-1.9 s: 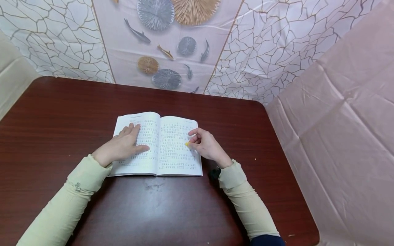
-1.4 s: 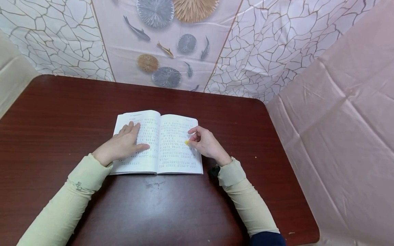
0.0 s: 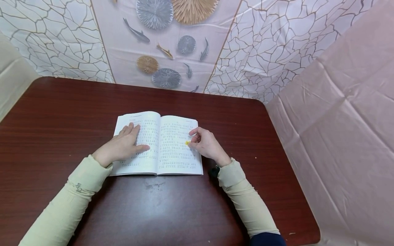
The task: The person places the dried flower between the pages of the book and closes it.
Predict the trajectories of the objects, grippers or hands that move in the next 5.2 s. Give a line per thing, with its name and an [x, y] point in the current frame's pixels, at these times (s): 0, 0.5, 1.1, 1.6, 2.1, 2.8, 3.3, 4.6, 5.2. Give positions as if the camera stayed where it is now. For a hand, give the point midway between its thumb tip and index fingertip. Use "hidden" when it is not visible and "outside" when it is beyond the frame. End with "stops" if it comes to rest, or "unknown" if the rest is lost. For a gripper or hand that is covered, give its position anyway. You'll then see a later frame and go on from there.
right hand: [194, 140] [194, 140] [197, 137] [205, 135] [209, 138] [208, 144] stops

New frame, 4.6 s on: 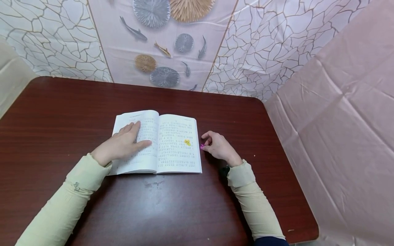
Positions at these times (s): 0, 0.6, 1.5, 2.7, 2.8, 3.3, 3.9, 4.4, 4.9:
left hand: [149, 131] [152, 129] [155, 130] [153, 127] [153, 129] [152, 121] [151, 121] [146, 130] unknown

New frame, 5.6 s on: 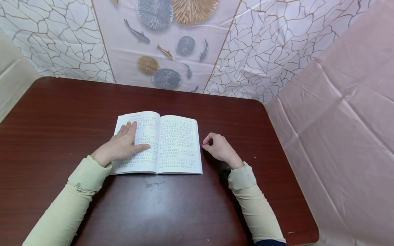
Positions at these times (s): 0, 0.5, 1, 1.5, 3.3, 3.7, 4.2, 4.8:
pink dried flower: [204, 145] [201, 141] [198, 139] [196, 139] [189, 140] stops
right hand: [208, 145] [204, 141] [202, 139] [201, 139] [194, 138] [194, 138] [194, 138] [196, 141]

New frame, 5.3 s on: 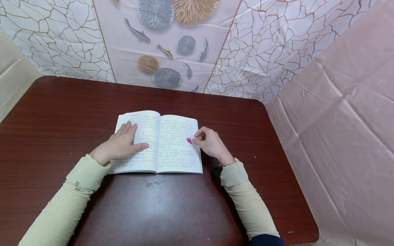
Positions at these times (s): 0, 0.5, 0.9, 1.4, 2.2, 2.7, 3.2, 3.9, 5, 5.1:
left hand: [146, 134] [145, 133] [139, 130] unknown

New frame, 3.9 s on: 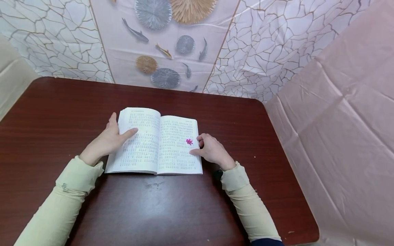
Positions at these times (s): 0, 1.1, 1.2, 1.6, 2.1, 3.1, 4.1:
green paperback book: [158, 144] [158, 143] [158, 143] [160, 142] [164, 140] [180, 143] [181, 143]
left hand: [130, 120] [121, 118] [122, 117] [130, 115] [141, 115] [166, 133] [178, 151]
right hand: [198, 145] [197, 141] [197, 141] [197, 140] [196, 140] [202, 138] [204, 135]

